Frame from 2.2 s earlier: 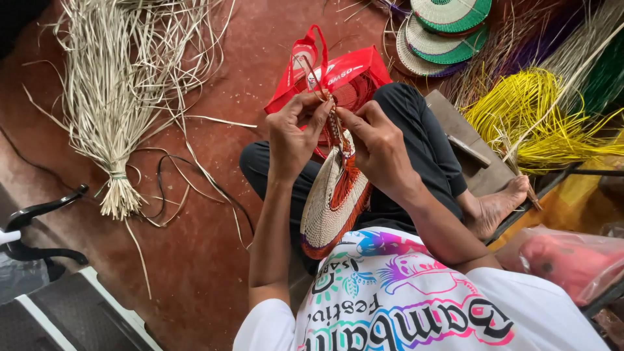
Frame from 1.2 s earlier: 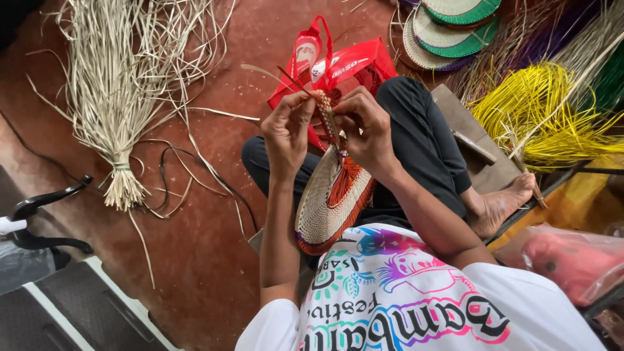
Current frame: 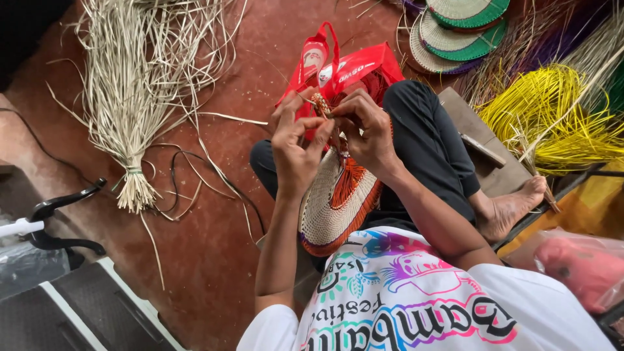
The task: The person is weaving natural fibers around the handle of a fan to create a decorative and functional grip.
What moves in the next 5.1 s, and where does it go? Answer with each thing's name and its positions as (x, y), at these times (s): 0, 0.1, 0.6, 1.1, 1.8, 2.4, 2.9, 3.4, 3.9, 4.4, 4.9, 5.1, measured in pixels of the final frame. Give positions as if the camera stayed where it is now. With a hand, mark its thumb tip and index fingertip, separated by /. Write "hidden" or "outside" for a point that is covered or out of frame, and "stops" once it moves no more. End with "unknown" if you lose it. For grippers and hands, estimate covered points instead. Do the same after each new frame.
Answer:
round woven cream and orange fan: (339, 192) (339, 192) (340, 194) (341, 193) (340, 192) (339, 190) (341, 189) (345, 188) (350, 188) (353, 189) stops
left hand: (336, 121)/(332, 123) (340, 132)/(332, 135) (321, 114)/(316, 112) (327, 131)/(322, 130) (308, 117)/(304, 117) (309, 116)/(303, 116) (314, 116)/(309, 117) (320, 113)/(316, 110) (336, 113)/(331, 105) (343, 113)/(339, 107) (346, 111)/(341, 106) (340, 109)/(334, 106)
right hand: (335, 113)/(333, 113) (335, 112)/(333, 113) (332, 117)/(330, 113) (323, 132)/(321, 125) (331, 117)/(323, 117) (328, 128)/(324, 125) (329, 129)/(328, 118) (335, 133)/(337, 135) (353, 152)/(354, 152) (361, 129)/(352, 114) (365, 127)/(353, 114) (351, 126)/(345, 114)

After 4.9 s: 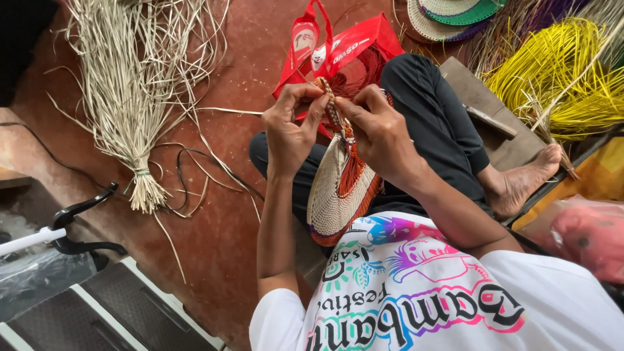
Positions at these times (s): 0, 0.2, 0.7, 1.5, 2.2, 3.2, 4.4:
left hand: (327, 98)/(322, 92) (321, 96)/(314, 93) (310, 96)/(307, 95) (323, 108)/(310, 115) (318, 95)/(308, 95) (311, 94)/(306, 94) (317, 100)/(310, 99)
right hand: (349, 112)/(334, 100) (335, 112)/(327, 100) (329, 103)/(325, 101) (329, 106)/(327, 100) (329, 96)/(322, 103) (325, 109)/(324, 107) (315, 111)/(320, 100)

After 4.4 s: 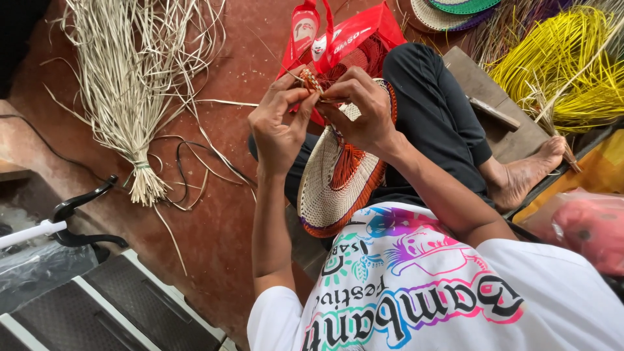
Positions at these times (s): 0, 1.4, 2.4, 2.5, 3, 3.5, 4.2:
left hand: (316, 95)/(310, 94) (333, 82)/(333, 83) (342, 93)/(342, 84) (334, 88)/(334, 81) (325, 82)/(330, 80) (343, 94)/(332, 90) (340, 106)/(333, 107)
right hand: (315, 106)/(320, 95) (353, 108)/(359, 104) (338, 75)/(341, 71) (347, 76)/(353, 68) (339, 89)/(338, 90) (346, 77)/(354, 80) outside

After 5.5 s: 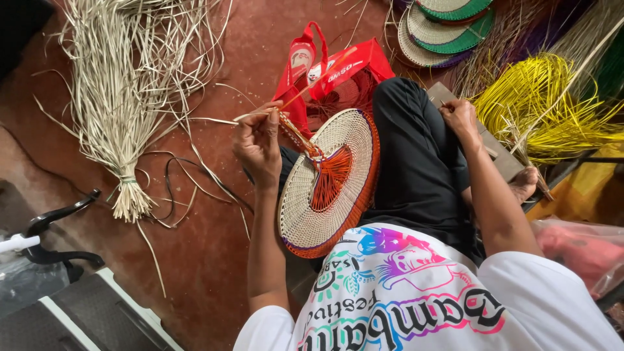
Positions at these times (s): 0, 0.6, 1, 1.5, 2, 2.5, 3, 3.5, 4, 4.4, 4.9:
round woven cream and orange fan: (329, 181) (325, 181) (333, 180) (395, 190) (421, 233) (412, 229) (431, 228) (423, 230) (418, 241) (422, 237) (422, 236)
left hand: (275, 112)/(273, 113) (275, 113)/(272, 111) (317, 82)/(307, 74) (333, 74)/(324, 72) (344, 109)/(342, 111) (334, 128)/(333, 131) (367, 138)/(364, 140) (351, 133)/(346, 135) (337, 137)/(335, 133) (336, 133)/(335, 131) (342, 127)/(340, 128)
right hand: (441, 109)/(442, 107) (432, 101)/(435, 93) (334, 132)/(309, 86) (363, 109)/(356, 106) (370, 152)/(385, 147) (335, 126)/(317, 121) (365, 129)/(349, 128) (342, 123)/(341, 123) (333, 116)/(340, 128) (349, 158)/(335, 140) (346, 119)/(345, 117)

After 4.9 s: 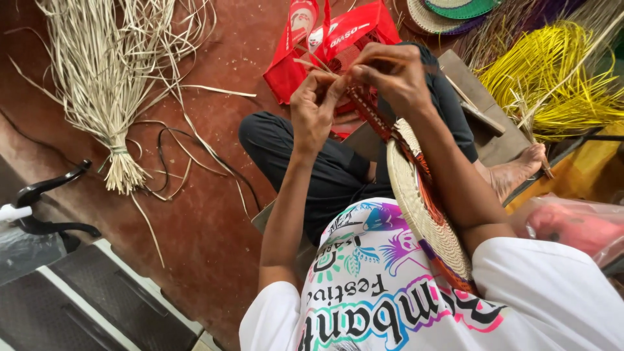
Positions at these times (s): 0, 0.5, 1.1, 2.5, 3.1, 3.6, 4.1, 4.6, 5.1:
left hand: (345, 82)/(343, 84) (338, 91)/(335, 86) (343, 90)/(337, 91) (333, 90)/(326, 94) (327, 86)/(329, 88) (336, 92)/(335, 89) (322, 88)/(323, 88) (330, 84)/(323, 88) (324, 86)/(318, 92)
right hand: (350, 73)/(349, 71) (343, 64)/(346, 70) (345, 103)/(352, 98) (334, 67)/(336, 66) (335, 109)/(333, 105) (335, 69)/(335, 66) (342, 95)/(330, 87) (339, 67)/(344, 73) (332, 77)/(329, 73)

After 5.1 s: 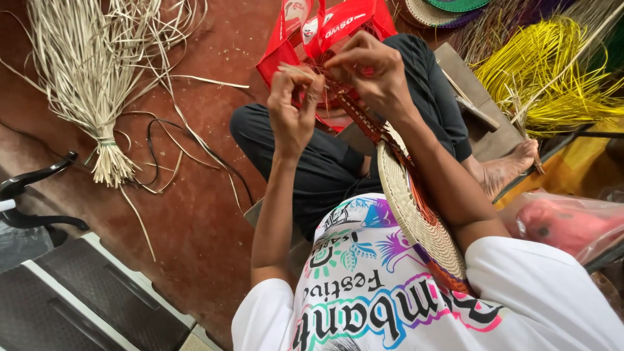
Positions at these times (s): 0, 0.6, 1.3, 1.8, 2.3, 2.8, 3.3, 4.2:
left hand: (322, 80)/(315, 87) (318, 87)/(314, 86) (321, 85)/(315, 87) (316, 82)/(311, 86) (324, 80)/(319, 78) (331, 84)/(329, 75) (333, 82)/(334, 75) (334, 85)/(337, 79)
right hand: (330, 71)/(327, 66) (320, 114)/(314, 88) (330, 62)/(329, 63) (325, 74)/(322, 66) (317, 64)/(317, 52) (324, 51)/(324, 46) (336, 53)/(331, 52) (373, 10)/(373, 4)

